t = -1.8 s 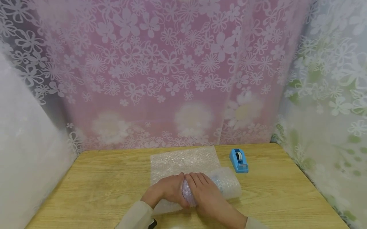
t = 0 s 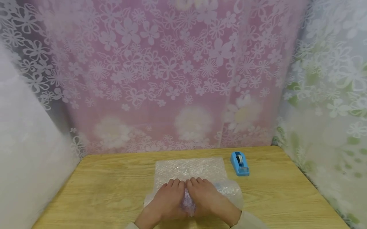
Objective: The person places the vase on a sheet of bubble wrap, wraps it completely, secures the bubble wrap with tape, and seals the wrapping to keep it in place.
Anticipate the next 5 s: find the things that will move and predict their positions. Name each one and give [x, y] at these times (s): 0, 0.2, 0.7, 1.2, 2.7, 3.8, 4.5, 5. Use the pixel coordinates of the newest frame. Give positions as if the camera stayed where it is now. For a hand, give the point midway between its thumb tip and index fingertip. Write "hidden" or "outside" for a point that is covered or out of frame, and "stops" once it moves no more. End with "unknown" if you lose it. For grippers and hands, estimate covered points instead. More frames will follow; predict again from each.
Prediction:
purple and blue vase: [195, 198] [196, 198] [195, 196] [192, 194] [192, 187] [194, 186] [195, 195] [192, 193]
left hand: [191, 199] [190, 199] [192, 198] [189, 198] [191, 190] [191, 184] [193, 194] [189, 185]
right hand: [192, 200] [192, 200] [195, 198] [194, 198] [192, 191] [193, 187] [195, 198] [195, 195]

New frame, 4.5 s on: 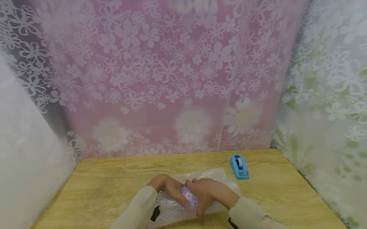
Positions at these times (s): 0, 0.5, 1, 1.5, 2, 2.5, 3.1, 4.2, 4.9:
purple and blue vase: [195, 199] [192, 197] [193, 196] [193, 198] [193, 206] [194, 207] [194, 208] [193, 204] [192, 197]
bubble wrap sheet: [195, 196] [192, 195] [193, 195] [192, 196] [192, 206] [192, 207] [192, 208] [193, 203] [192, 197]
left hand: [193, 198] [189, 188] [190, 198] [188, 196] [192, 211] [190, 204] [190, 203] [191, 207] [192, 200]
right hand: [195, 203] [195, 199] [195, 197] [195, 199] [195, 210] [194, 210] [193, 201] [193, 203] [194, 199]

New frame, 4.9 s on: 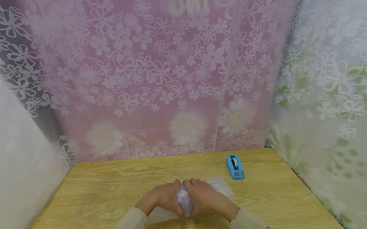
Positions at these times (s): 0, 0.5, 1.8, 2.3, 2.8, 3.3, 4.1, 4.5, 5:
purple and blue vase: [188, 199] [187, 198] [188, 205] [187, 203] [188, 200] [189, 200] [188, 195] [189, 193] [187, 192]
bubble wrap sheet: [188, 199] [187, 198] [187, 205] [186, 203] [187, 200] [189, 200] [188, 195] [188, 193] [187, 192]
left hand: [188, 202] [187, 200] [186, 206] [183, 202] [185, 200] [188, 201] [185, 197] [187, 194] [185, 191]
right hand: [190, 200] [189, 198] [192, 206] [191, 202] [190, 201] [187, 200] [188, 195] [191, 195] [191, 193]

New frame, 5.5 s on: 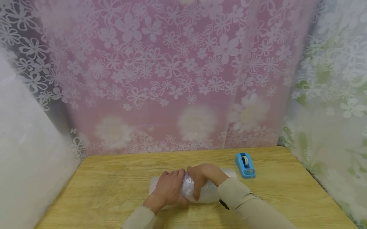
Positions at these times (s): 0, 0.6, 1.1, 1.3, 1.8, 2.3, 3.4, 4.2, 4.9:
purple and blue vase: [194, 187] [196, 188] [197, 198] [198, 205] [198, 204] [200, 202] [198, 196] [197, 192] [199, 190]
bubble wrap sheet: [194, 187] [195, 188] [197, 198] [198, 205] [198, 204] [200, 202] [198, 196] [197, 192] [199, 190]
left hand: [190, 188] [191, 188] [194, 199] [195, 205] [199, 204] [198, 201] [196, 199] [195, 196] [196, 192]
right hand: [197, 187] [194, 184] [199, 198] [203, 204] [202, 204] [202, 201] [198, 190] [199, 195] [197, 189]

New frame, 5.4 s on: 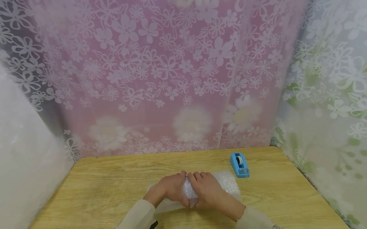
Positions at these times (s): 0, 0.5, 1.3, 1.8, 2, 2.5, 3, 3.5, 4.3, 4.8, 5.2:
left hand: [193, 192] [194, 186] [192, 185] [193, 184] [194, 184] [193, 187] stops
right hand: [193, 190] [195, 187] [193, 188] [192, 184] [193, 185] [193, 186] [196, 178] [251, 165] [247, 172] stops

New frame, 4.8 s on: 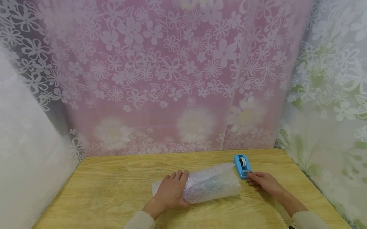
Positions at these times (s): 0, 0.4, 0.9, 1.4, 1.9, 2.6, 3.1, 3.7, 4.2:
piece of clear tape: hidden [247, 173] [248, 180] [233, 179] [207, 185] [191, 188] stops
right hand: [250, 176] [250, 176] [250, 179] [239, 180] [213, 182] [196, 186] stops

